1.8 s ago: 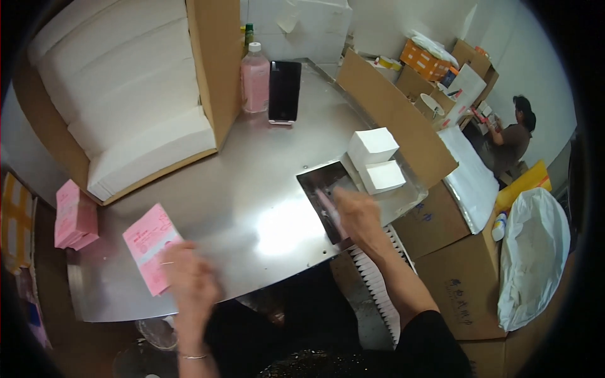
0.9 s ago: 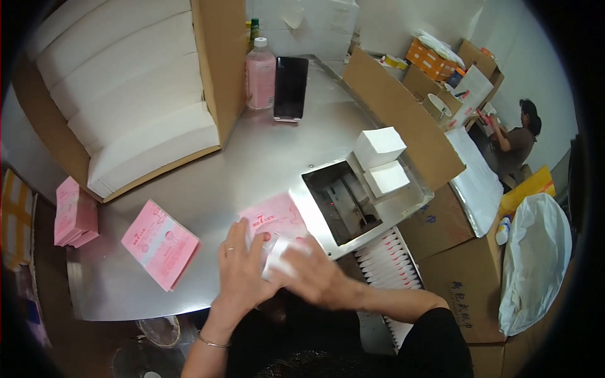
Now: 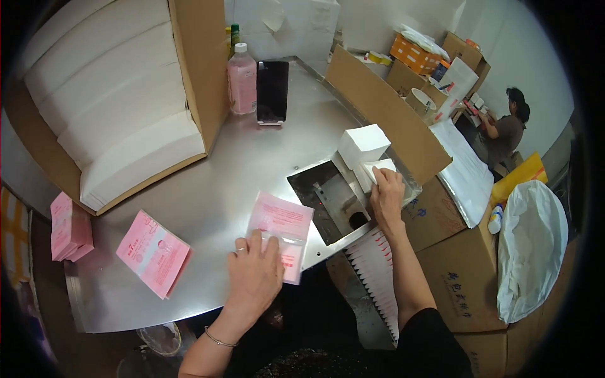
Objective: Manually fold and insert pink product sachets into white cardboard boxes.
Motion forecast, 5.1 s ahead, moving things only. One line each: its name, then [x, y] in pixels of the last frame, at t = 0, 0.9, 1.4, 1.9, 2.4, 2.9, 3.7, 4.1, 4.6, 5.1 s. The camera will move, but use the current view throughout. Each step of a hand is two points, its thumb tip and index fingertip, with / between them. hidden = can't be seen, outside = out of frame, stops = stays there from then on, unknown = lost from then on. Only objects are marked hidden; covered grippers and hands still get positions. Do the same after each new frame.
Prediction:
pink printed sachet: [278, 236] [282, 237] [329, 194] [346, 213] hidden hidden hidden hidden hidden hidden
pink printed sachet: [153, 253] [153, 253] [153, 253] [254, 241] [254, 229] [268, 237] [301, 209] [337, 206] [337, 206] hidden
folded white tissues: hidden hidden hidden hidden hidden hidden [373, 186] [365, 183] [364, 131] [362, 134]
left hand: [281, 261]/[268, 242] [283, 269]/[275, 231] [184, 275]/[180, 268] [251, 272]/[252, 256] [276, 259]/[260, 224] [278, 253]/[263, 232] [262, 275]/[259, 245] [160, 270]/[152, 258] [162, 265]/[159, 258] [161, 266]/[159, 260]
right hand: [372, 183]/[373, 172] [279, 244]/[272, 230] [339, 193]/[340, 190] [372, 183]/[370, 172] [271, 250]/[267, 239] [366, 185]/[368, 185] [301, 205]/[300, 198] [355, 197]/[361, 193] [366, 140]/[366, 131] [354, 142]/[356, 137]

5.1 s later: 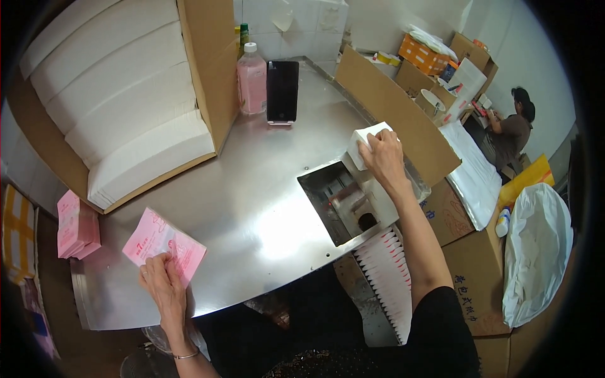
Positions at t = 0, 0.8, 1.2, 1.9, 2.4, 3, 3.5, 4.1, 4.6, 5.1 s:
pink printed sachet: [164, 249] [260, 237] [257, 240] [272, 233] [271, 238] stops
tall stack of white tissues: [368, 145] [368, 145] [368, 145] [378, 170] stops
folded white tissues: [372, 135] [270, 253] [271, 251] [272, 248] hidden hidden hidden hidden hidden hidden
left hand: [169, 264]/[168, 258] [269, 267]/[255, 241] [274, 258]/[255, 229] [292, 258]/[268, 239] [294, 264]/[267, 243] [288, 259]/[267, 244] stops
right hand: [364, 143]/[367, 138] [296, 246]/[283, 229] [292, 222]/[288, 211] [373, 174]/[380, 158] [378, 170]/[379, 172] [379, 170]/[380, 170] [380, 173]/[381, 170] stops

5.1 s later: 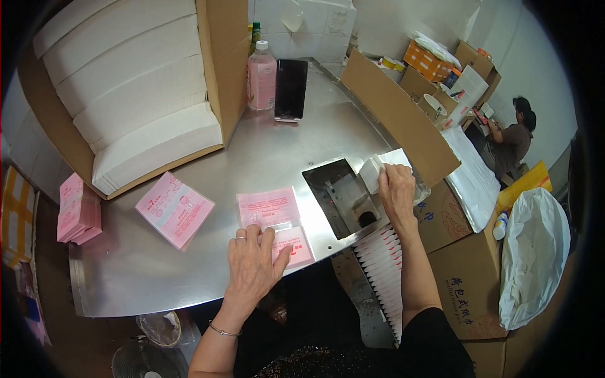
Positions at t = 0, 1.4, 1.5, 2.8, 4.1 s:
pink printed sachet: [274, 231] [272, 229] [273, 229] [324, 196] [352, 202]
pink printed sachet: [175, 210] [175, 210] [175, 210] [204, 233] [235, 237]
left hand: [285, 251]/[270, 234] [287, 247]/[271, 232] [287, 247]/[272, 233] [202, 265]/[199, 235] [226, 260]/[218, 235]
right hand: [382, 173]/[384, 166] [388, 170]/[387, 157] [388, 170]/[388, 157] [322, 196]/[323, 192] [379, 167]/[382, 170]

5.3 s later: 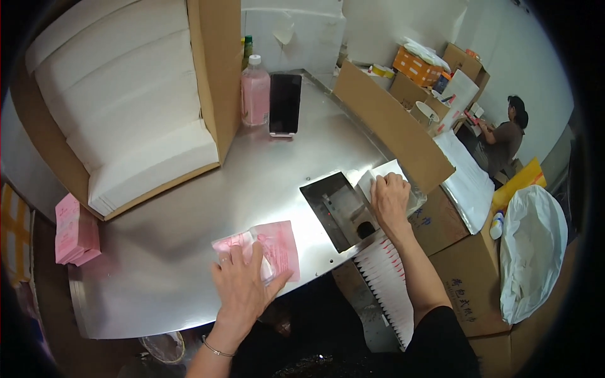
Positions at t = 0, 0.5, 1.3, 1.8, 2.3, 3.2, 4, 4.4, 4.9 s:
pink printed sachet: [257, 253] [287, 261] [324, 237] [346, 221] hidden hidden hidden hidden hidden
bundle of pink sachets: [68, 228] [68, 228] [68, 228] [70, 227] [150, 284] [167, 292] [180, 290] [165, 251] [171, 254]
folded white tissues: [383, 174] [330, 201] hidden hidden hidden hidden hidden hidden hidden
left hand: [280, 271]/[256, 249] [285, 288]/[276, 261] [229, 298]/[227, 286] [91, 221]/[62, 214] [177, 296]/[129, 266] [153, 284]/[150, 276] [157, 282]/[160, 273] [141, 254]/[139, 244] [236, 349]/[232, 340]
right hand: [372, 184]/[377, 178] [339, 232]/[334, 215] [327, 237]/[327, 232] [302, 251]/[297, 244] [293, 251]/[289, 247] [177, 295]/[177, 288] [226, 331]/[229, 328] [231, 334]/[235, 334] [235, 342]/[233, 345]

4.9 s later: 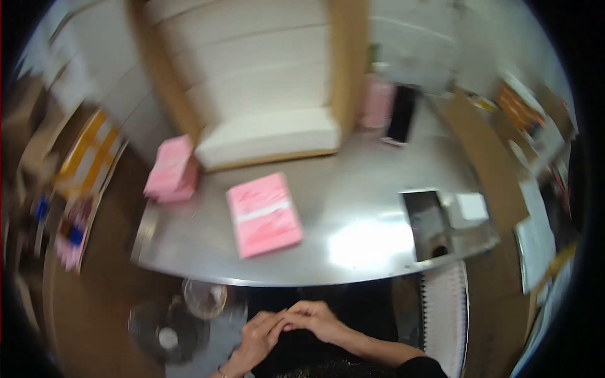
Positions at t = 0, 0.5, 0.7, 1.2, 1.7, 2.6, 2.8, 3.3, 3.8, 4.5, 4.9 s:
bundle of pink sachets: [264, 215] [264, 215] [264, 215] [263, 212] [295, 213] stops
pink printed sachet: hidden hidden hidden hidden [254, 208] [357, 242] [361, 244] [366, 253] [371, 261] [416, 225] [433, 234]
folded white tissues: hidden hidden hidden hidden [469, 203] [360, 230] [360, 243] [365, 270] hidden hidden hidden
folded white tissues: hidden hidden hidden hidden hidden hidden hidden [467, 206] [433, 215] hidden hidden
left hand: [283, 321]/[285, 311] [200, 300]/[192, 292] [216, 297]/[216, 285] [285, 244]/[279, 213] [251, 226]/[251, 222] [359, 262]/[360, 238] [371, 268]/[363, 239] [369, 273]/[360, 254] [361, 278]/[367, 257] [290, 261]/[295, 255] [261, 235]/[262, 227]
right hand: [286, 315]/[282, 316] [306, 321]/[302, 319] [328, 326]/[324, 322] [457, 214]/[464, 210] [463, 213]/[465, 211] [445, 219]/[451, 214] [457, 215]/[461, 212] [458, 212]/[461, 207] [435, 235]/[437, 220] [431, 230]/[431, 227] [460, 214]/[463, 210]

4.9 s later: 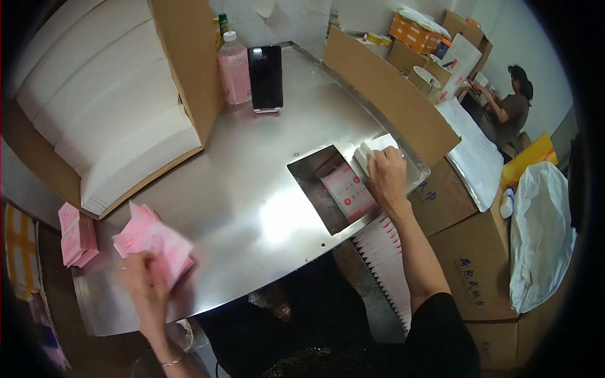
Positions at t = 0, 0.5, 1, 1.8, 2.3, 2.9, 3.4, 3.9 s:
pink printed sachet: [157, 244] [267, 221] [264, 229] [303, 198] [345, 193] hidden hidden hidden
pink printed sachet: hidden hidden hidden hidden [150, 250] [278, 233] [259, 221] [286, 239]
folded white tissues: hidden hidden hidden hidden hidden hidden [374, 161] [305, 214]
left hand: [165, 268]/[161, 259] [285, 261]/[265, 226] [274, 248]/[249, 227] [263, 277]/[259, 241] [154, 278]/[153, 267] [284, 264]/[263, 227] [266, 245]/[252, 225] [282, 263]/[280, 237]
right hand: [372, 161]/[374, 156] [282, 243]/[274, 226] [369, 162]/[372, 163] [304, 198]/[304, 188] [371, 166]/[375, 165] [282, 251]/[274, 233] [368, 170]/[370, 163] [330, 226]/[320, 210]

